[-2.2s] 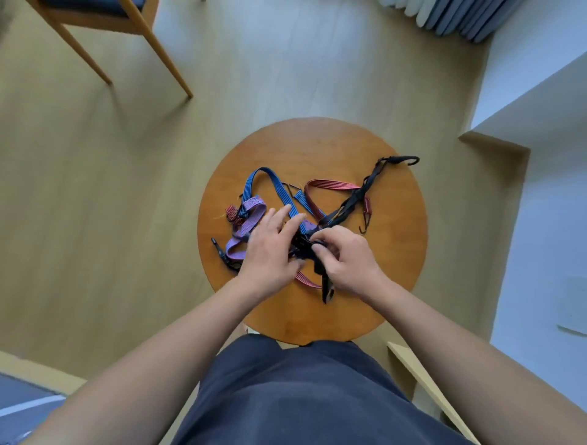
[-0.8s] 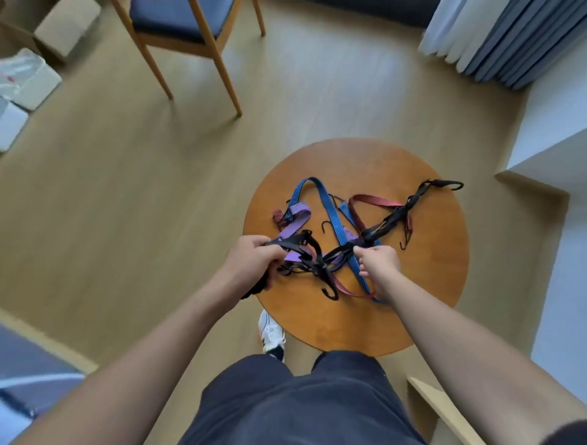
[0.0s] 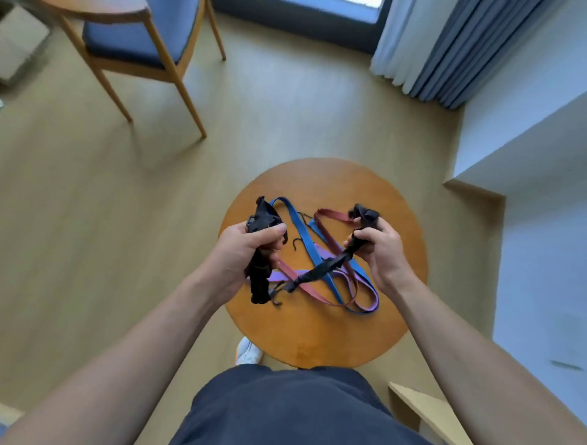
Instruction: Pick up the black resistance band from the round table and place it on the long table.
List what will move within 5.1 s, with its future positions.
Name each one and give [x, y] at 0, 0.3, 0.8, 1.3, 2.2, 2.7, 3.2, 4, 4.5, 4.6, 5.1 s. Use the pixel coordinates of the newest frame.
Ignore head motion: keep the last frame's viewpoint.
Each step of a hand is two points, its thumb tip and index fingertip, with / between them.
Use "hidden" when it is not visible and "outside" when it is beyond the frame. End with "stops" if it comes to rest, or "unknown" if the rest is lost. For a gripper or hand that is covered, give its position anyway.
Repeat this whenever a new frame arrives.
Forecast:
black resistance band with hooks: [353, 244] [408, 237] outside hidden hidden hidden hidden hidden hidden hidden hidden
black resistance band with hooks: [261, 248] [269, 227] [349, 299] outside hidden hidden hidden hidden hidden hidden hidden
left hand: [286, 229]/[275, 234] [301, 198]/[296, 206] [394, 335]/[424, 293] outside unknown
right hand: [355, 236]/[356, 226] [386, 233]/[381, 215] [409, 354]/[445, 328] outside unknown

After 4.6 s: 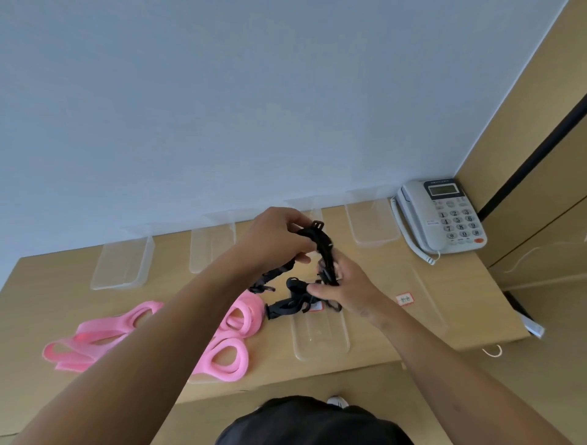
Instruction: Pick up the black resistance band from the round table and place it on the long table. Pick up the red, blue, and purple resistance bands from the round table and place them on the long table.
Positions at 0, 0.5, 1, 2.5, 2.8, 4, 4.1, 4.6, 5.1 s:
black resistance band with hooks: [312, 237] [300, 264] [310, 320] hidden hidden hidden hidden hidden hidden
left hand: [308, 245]/[313, 231] [277, 262]/[280, 241] [282, 333]/[279, 320] outside outside unknown
right hand: [307, 288]/[311, 265] [314, 317]/[320, 319] [337, 321]/[330, 302] outside outside unknown

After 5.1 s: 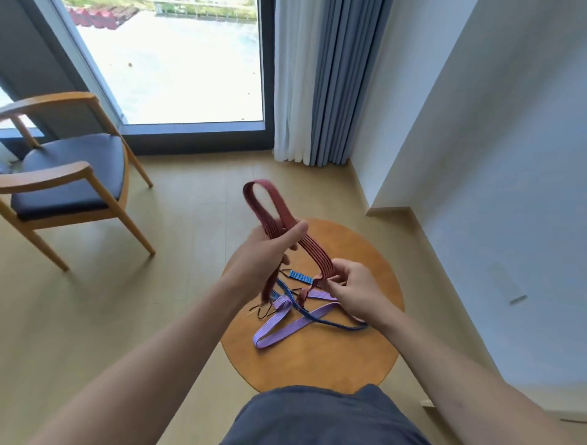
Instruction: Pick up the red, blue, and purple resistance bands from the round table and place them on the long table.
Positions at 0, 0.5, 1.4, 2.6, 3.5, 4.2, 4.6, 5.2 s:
red striped resistance band: [280, 225] [285, 252] [293, 300] [303, 288] [288, 321] [305, 229] [328, 197] [331, 216]
blue striped resistance band: [307, 310] [307, 310] [307, 310] [307, 310] [318, 289] [337, 203] [361, 175] [366, 213]
left hand: [307, 217]/[305, 227] [315, 280]/[314, 273] [316, 324]/[298, 318] [324, 266]/[312, 270] [304, 291]/[297, 300] [343, 207]/[338, 196] [367, 162]/[367, 166] [371, 182]/[370, 183]
right hand: [318, 282]/[318, 281] [295, 237]/[293, 231] [309, 307]/[287, 285] [305, 290]/[300, 287] [358, 307]/[357, 305] [353, 174]/[343, 172] [386, 168]/[386, 154] [358, 239]/[350, 236]

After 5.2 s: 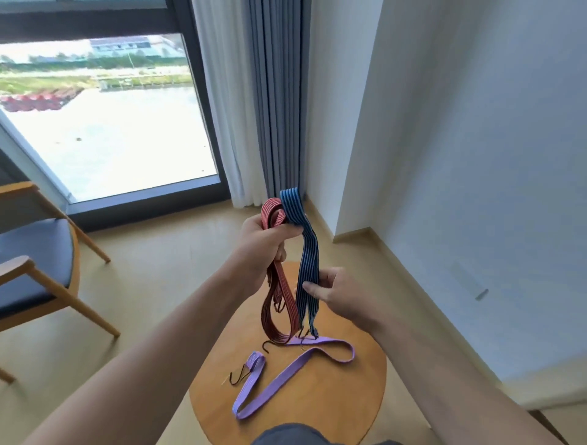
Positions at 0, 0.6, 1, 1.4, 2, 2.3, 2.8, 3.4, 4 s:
red striped resistance band: [277, 266] [348, 351] outside outside hidden hidden hidden hidden hidden
blue striped resistance band: [307, 257] [427, 380] outside hidden hidden hidden hidden hidden hidden
left hand: [299, 231]/[296, 235] [394, 347]/[396, 306] outside unknown
right hand: [305, 283]/[297, 283] [396, 370]/[412, 362] outside unknown

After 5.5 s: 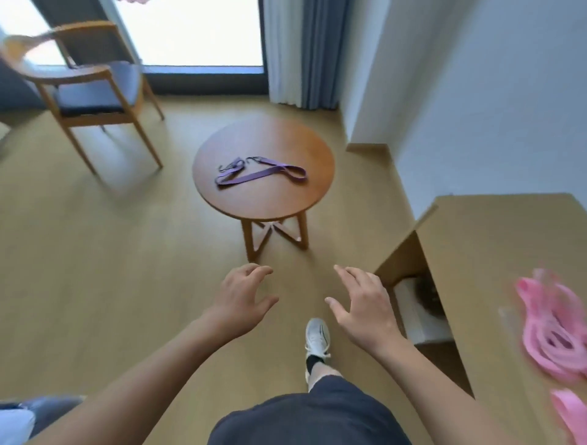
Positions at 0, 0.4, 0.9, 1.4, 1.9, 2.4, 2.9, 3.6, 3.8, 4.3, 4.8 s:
purple resistance band: [260, 172] [260, 172] [260, 172] [263, 170] [268, 136] [273, 62] [270, 37] [295, 98] [318, 133] [426, 265] outside
left hand: [276, 296]/[269, 270] [249, 215]/[239, 203] [250, 173]/[245, 168] [253, 180]/[256, 171] [261, 137]/[265, 131] [266, 25]/[269, 22] outside [285, 71]/[282, 58] [299, 115]/[302, 98] [398, 305]/[404, 304] outside
right hand: [329, 296]/[338, 264] [288, 209]/[291, 185] [271, 166]/[276, 154] [262, 154]/[270, 148] [276, 145]/[277, 128] [278, 82]/[277, 82] [268, 64]/[274, 74] [287, 141]/[297, 142] [317, 149]/[326, 161] [447, 214]/[458, 230] outside

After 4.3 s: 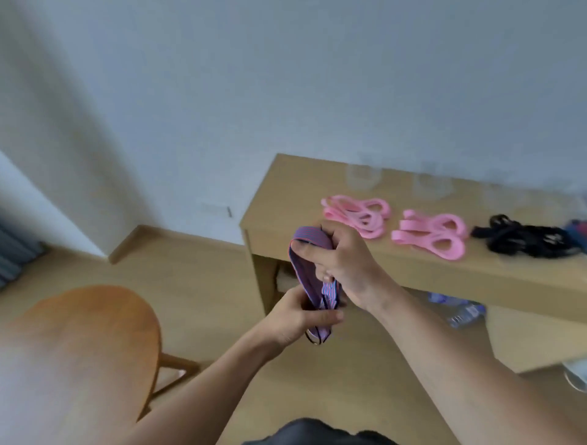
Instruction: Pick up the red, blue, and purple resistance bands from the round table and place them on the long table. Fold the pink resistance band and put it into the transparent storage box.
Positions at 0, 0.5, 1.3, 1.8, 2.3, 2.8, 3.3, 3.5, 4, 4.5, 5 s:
purple resistance band: [314, 280] [501, 273] outside outside outside outside outside hidden hidden hidden hidden
light pink figure-eight resistance band: [354, 215] [354, 215] [354, 215] [354, 215] [354, 215] [354, 215] [354, 215] [354, 215] [350, 216] [368, 199] [373, 136]
left hand: [340, 320]/[334, 312] [511, 277]/[507, 270] outside outside/[580, 224] outside [580, 245]/[567, 233] [444, 253]/[428, 238] [399, 254]/[383, 240] [359, 227]/[348, 218] [366, 196]/[363, 186] [377, 124]/[376, 128]
right hand: [291, 247]/[306, 248] [561, 289]/[568, 267] outside outside outside outside [479, 259]/[473, 232] [435, 257]/[427, 233] [367, 213]/[372, 208] [374, 180]/[374, 179] [396, 102]/[398, 89]

